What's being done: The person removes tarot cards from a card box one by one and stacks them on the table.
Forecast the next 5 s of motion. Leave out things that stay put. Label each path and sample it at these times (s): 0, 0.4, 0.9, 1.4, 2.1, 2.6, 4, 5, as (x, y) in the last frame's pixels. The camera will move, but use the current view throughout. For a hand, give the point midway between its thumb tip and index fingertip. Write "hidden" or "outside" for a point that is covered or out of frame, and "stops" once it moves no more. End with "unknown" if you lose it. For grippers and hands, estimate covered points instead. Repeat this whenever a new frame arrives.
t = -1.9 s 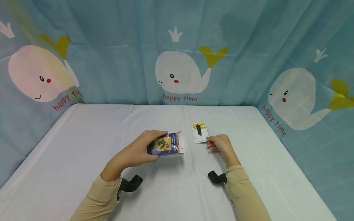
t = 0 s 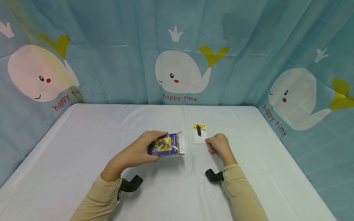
tarot card with green foliage and figure: hidden hidden hidden hidden hidden hidden (183, 143) (192, 142)
right hand: (205, 143) (205, 142) (205, 134) (194, 132) (182, 138) (179, 141) (186, 138) (199, 134)

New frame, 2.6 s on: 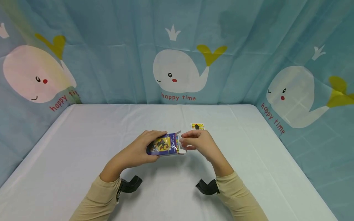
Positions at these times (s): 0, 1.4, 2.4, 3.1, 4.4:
tarot card with green foliage and figure: hidden (182, 143) (190, 142) (195, 137) (198, 128)
right hand: (177, 140) (184, 137) (197, 134) (205, 131) (209, 129)

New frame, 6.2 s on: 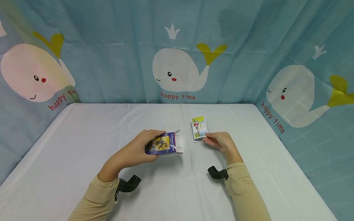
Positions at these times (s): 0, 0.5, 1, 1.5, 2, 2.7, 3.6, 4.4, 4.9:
right hand: (203, 136) (201, 137) (201, 139) (203, 141) (203, 142) (203, 142) (198, 137) (186, 137) (178, 141)

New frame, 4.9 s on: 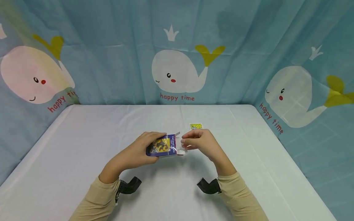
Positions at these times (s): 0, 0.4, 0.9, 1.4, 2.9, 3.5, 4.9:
tarot card with red-robed figure: hidden hidden hidden hidden (185, 145) (188, 145) (198, 131)
right hand: (178, 141) (174, 144) (175, 145) (175, 145) (191, 137) (195, 139) (207, 134)

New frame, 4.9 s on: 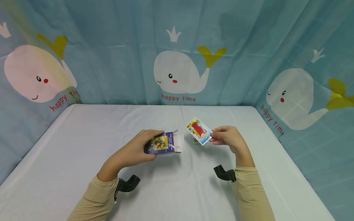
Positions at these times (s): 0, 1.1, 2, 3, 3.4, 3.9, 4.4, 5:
purple tarot card box: (160, 143) (161, 144) (161, 144) (162, 144) (162, 144) (162, 144) (160, 142) (154, 132)
left hand: (156, 144) (157, 145) (157, 145) (157, 145) (158, 145) (158, 145) (155, 143) (148, 135)
right hand: (209, 134) (204, 136) (202, 143) (200, 138) (194, 139) (194, 138) (207, 122) (220, 126)

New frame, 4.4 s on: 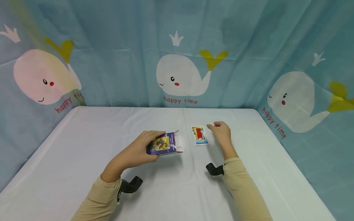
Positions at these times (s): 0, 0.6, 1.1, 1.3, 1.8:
purple tarot card box: (163, 144) (157, 134) (152, 130) (153, 131) (156, 135)
left hand: (158, 145) (151, 136) (147, 132) (149, 132) (151, 138)
right hand: (209, 124) (221, 128) (224, 128) stops

